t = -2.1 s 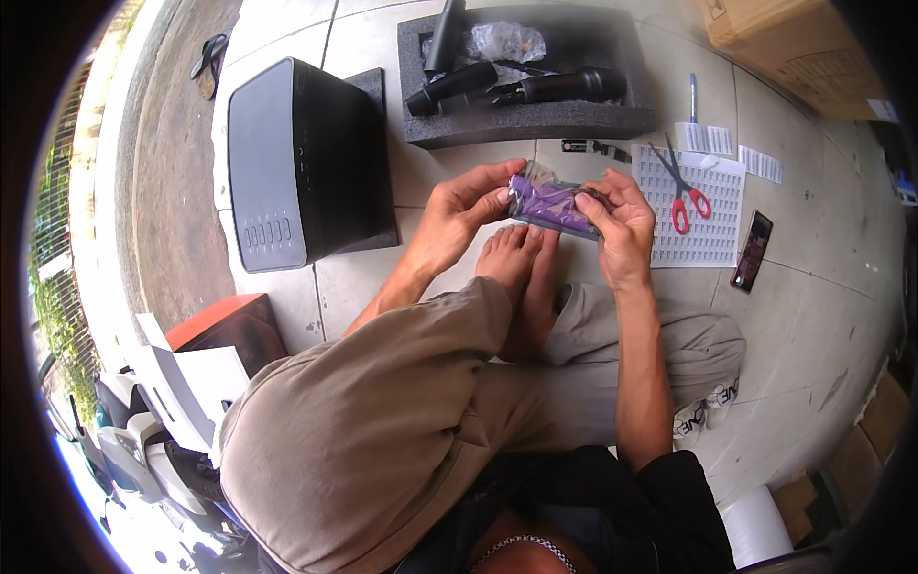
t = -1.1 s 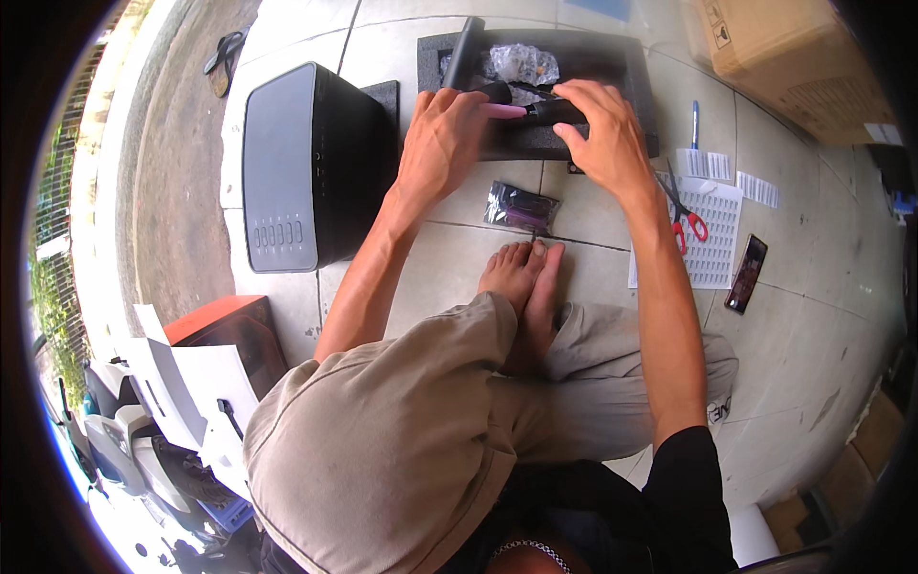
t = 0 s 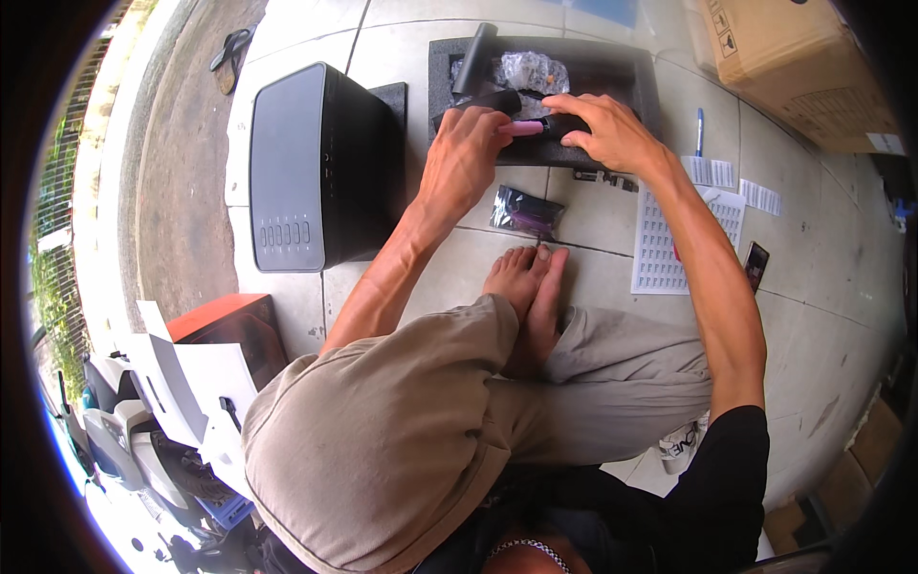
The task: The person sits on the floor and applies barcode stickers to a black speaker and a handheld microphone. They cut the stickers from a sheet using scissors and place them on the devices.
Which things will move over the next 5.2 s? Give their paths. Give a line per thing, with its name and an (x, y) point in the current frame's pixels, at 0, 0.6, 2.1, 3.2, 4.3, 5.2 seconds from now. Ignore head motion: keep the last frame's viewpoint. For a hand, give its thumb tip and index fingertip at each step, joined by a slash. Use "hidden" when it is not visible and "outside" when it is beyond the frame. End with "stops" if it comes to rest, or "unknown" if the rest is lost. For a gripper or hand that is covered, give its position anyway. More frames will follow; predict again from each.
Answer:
black handheld microphone: (562, 125) (566, 126) (628, 175) (622, 189) (601, 99) (607, 344)
left hand: (503, 139)/(505, 122) (512, 141)/(513, 129) (530, 112)/(551, 136) (595, 530)/(692, 472) (453, 538)/(515, 507) (477, 467)/(497, 417)
right hand: (567, 138)/(546, 103) (568, 140)/(549, 105) (615, 195)/(603, 172) (642, 194)/(610, 174) (608, 73)/(595, 95) (540, 344)/(551, 295)

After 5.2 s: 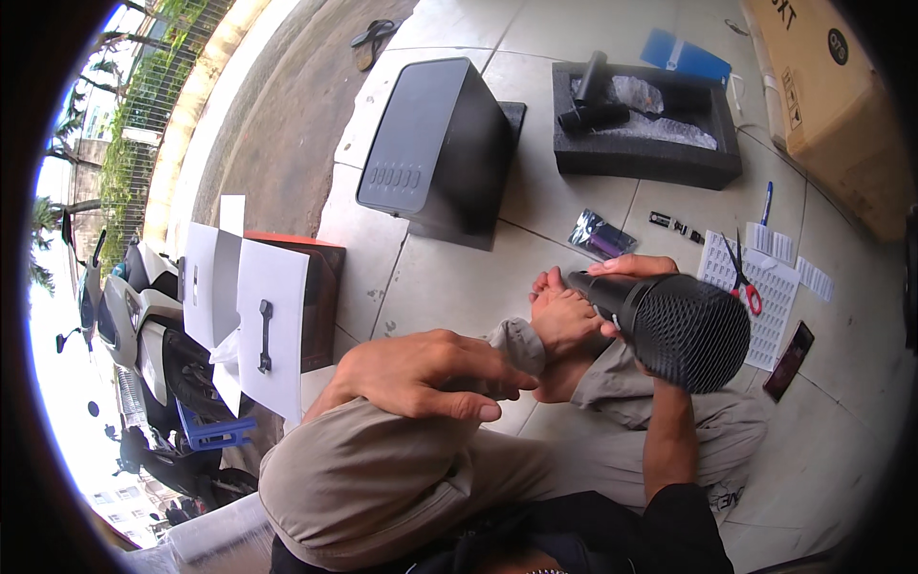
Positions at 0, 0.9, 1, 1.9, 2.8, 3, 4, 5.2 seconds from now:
black handheld microphone: (653, 313) (550, 402) (545, 402) (541, 407) stops
left hand: (494, 418)/(529, 385) (489, 412)/(515, 384) (488, 398)/(510, 373) (411, 212)/(360, 176) (413, 214)/(370, 183) (413, 214)/(374, 184) (412, 214)/(378, 183) unknown
right hand: (590, 322)/(612, 263) (549, 417)/(554, 365) (547, 417)/(554, 373) (521, 422)/(536, 406) (525, 413)/(542, 398) (524, 415)/(542, 398) stops

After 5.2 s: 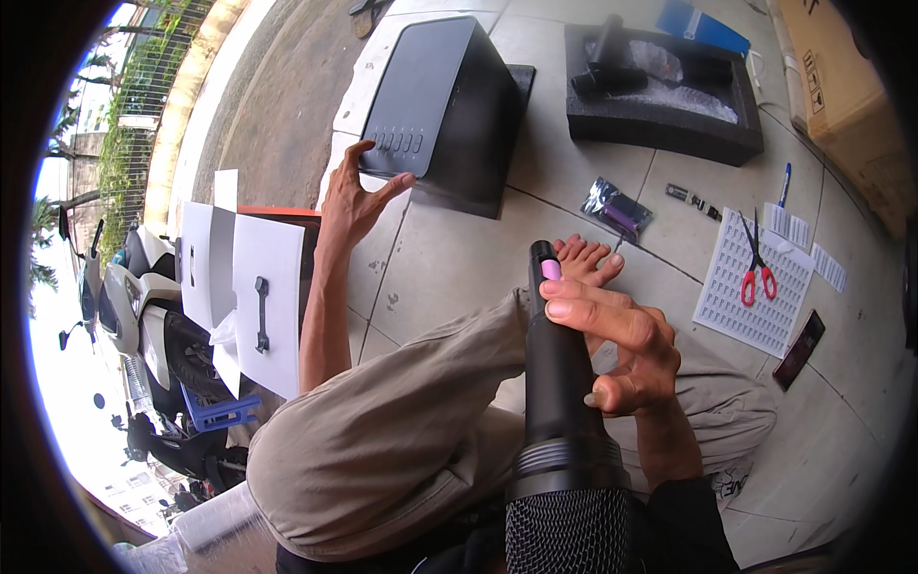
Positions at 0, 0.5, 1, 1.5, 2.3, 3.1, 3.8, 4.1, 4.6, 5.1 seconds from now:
black handheld microphone: (559, 402) (560, 402) (564, 402) (560, 404) (641, 237) (645, 235) (638, 235) (634, 232) (683, 102) (667, 94)
right hand: (534, 407)/(556, 399) (536, 413)/(557, 406) (539, 406)/(560, 395) (533, 410)/(555, 402) (661, 247)/(632, 211) (660, 244)/(637, 212) (653, 242)/(631, 211) (651, 235)/(634, 205) (713, 86)/(702, 105) (478, 72)/(503, 77)

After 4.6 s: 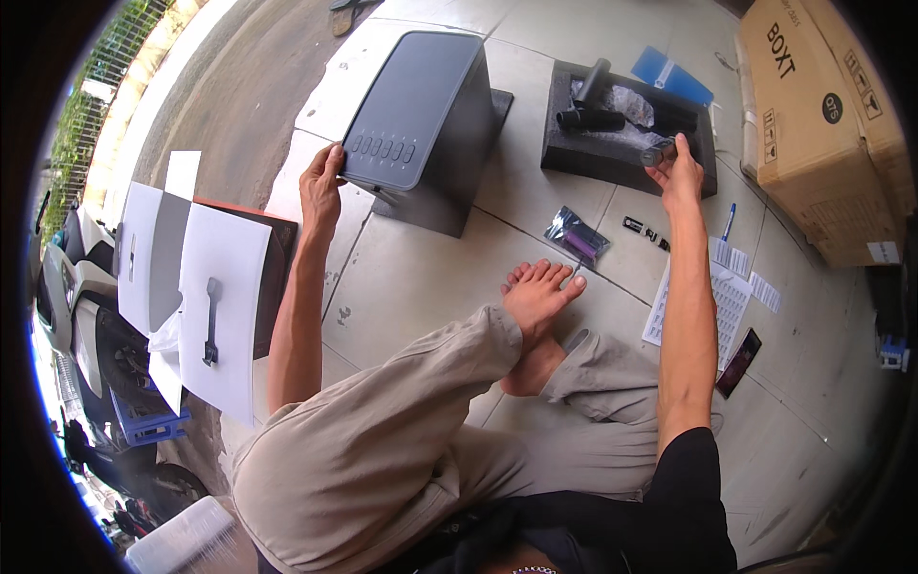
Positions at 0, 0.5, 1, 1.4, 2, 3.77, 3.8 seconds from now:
black speaker: (419, 129) (439, 124) (475, 136) (480, 137) (481, 137) (417, 134) (418, 133)
left hand: (336, 145)/(344, 144) (362, 146)/(370, 145) (476, 176)/(459, 153) (488, 178)/(472, 156) (490, 181)/(473, 160) (355, 156)/(365, 153) (346, 155)/(359, 153)
right hand: (679, 134)/(664, 149) (474, 92)/(489, 100) (575, 135)/(552, 137) (579, 141)/(555, 140) (579, 142)/(556, 140) (453, 139)/(483, 131) (441, 138)/(481, 131)

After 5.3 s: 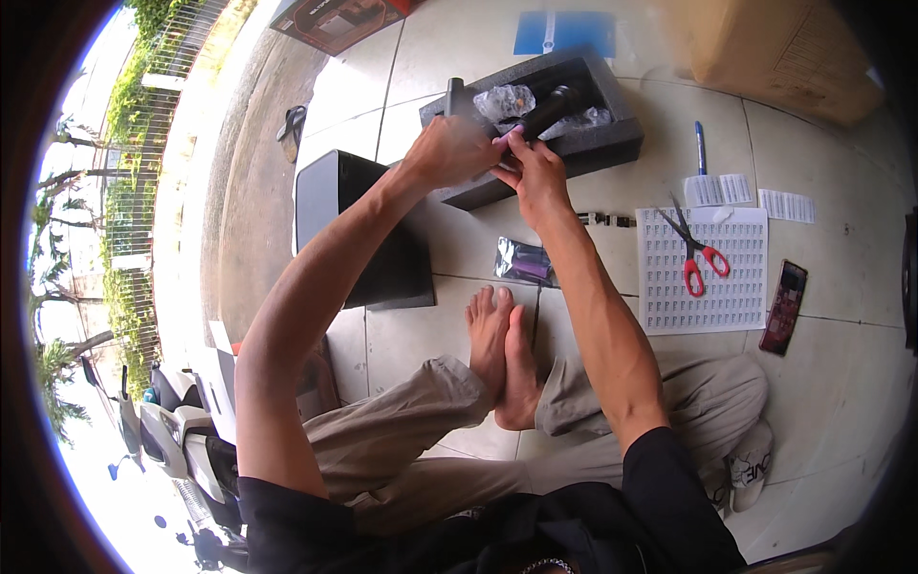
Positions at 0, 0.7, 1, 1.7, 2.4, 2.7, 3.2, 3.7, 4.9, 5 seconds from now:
silver plastic battery pouch: (525, 263) (525, 263) (525, 263) (515, 261) (490, 342) (482, 337) (470, 311) (485, 310) hidden hidden
pink cylindrical battery: (508, 138) (489, 127) (509, 130) (421, 257) hidden hidden hidden hidden hidden hidden
left hand: (507, 142)/(475, 162) (453, 133)/(448, 127) (494, 133)/(491, 132) (399, 247)/(412, 231) (457, 373)/(463, 355) (488, 358)/(465, 300) (447, 301)/(415, 240) (467, 307)/(441, 241) (538, 174)/(543, 153) (523, 173)/(538, 155)
right hand: (514, 131)/(506, 137) (509, 129)/(507, 142) (507, 127)/(512, 142) (505, 289)/(513, 237) (470, 358)/(496, 290) (471, 332)/(510, 269) (489, 323)/(495, 267) (494, 291)/(513, 233) (609, 111)/(609, 87) (612, 121)/(609, 99)

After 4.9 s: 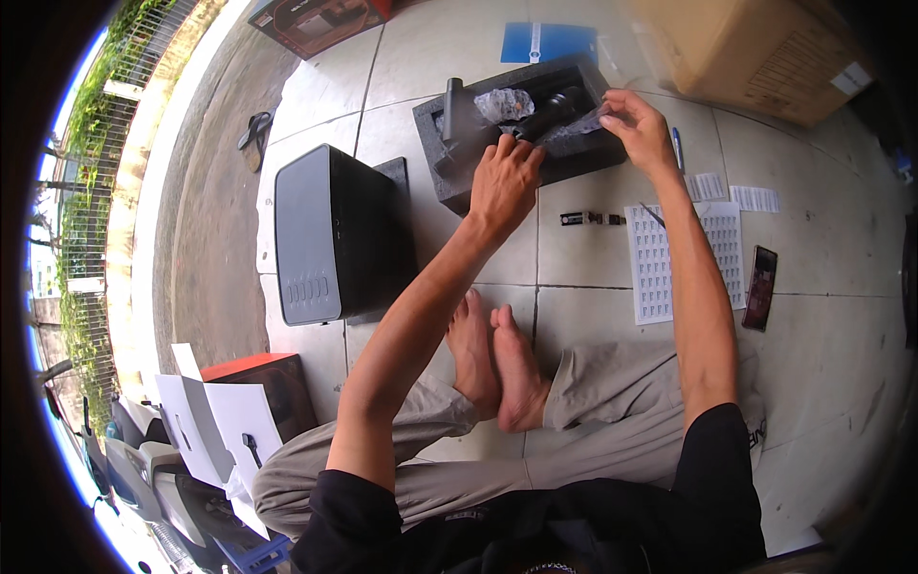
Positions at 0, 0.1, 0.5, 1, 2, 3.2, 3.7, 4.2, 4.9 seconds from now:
red-handled scissors: (656, 218) (656, 218) (656, 218) (670, 241) (602, 308) stops
large white sticker sheet: (680, 263) (680, 263) (680, 263) (693, 263) (699, 263) (704, 271) (702, 274) (702, 275) (693, 275)
left hand: (534, 174)/(540, 153) (519, 173)/(534, 157) (495, 186)/(510, 170) (626, 218)/(625, 205) (669, 222)/(668, 214) (670, 230)/(677, 220) (664, 229)/(675, 217) (668, 233)/(671, 224) (656, 224)/(656, 226)
right hand: (603, 115)/(603, 94) (603, 125)/(601, 105) (672, 154)/(677, 129) (666, 233)/(668, 218) (688, 216)/(680, 208) (696, 222)/(682, 207) (696, 224)/(681, 208) (694, 225)/(679, 210) (669, 242)/(659, 224)

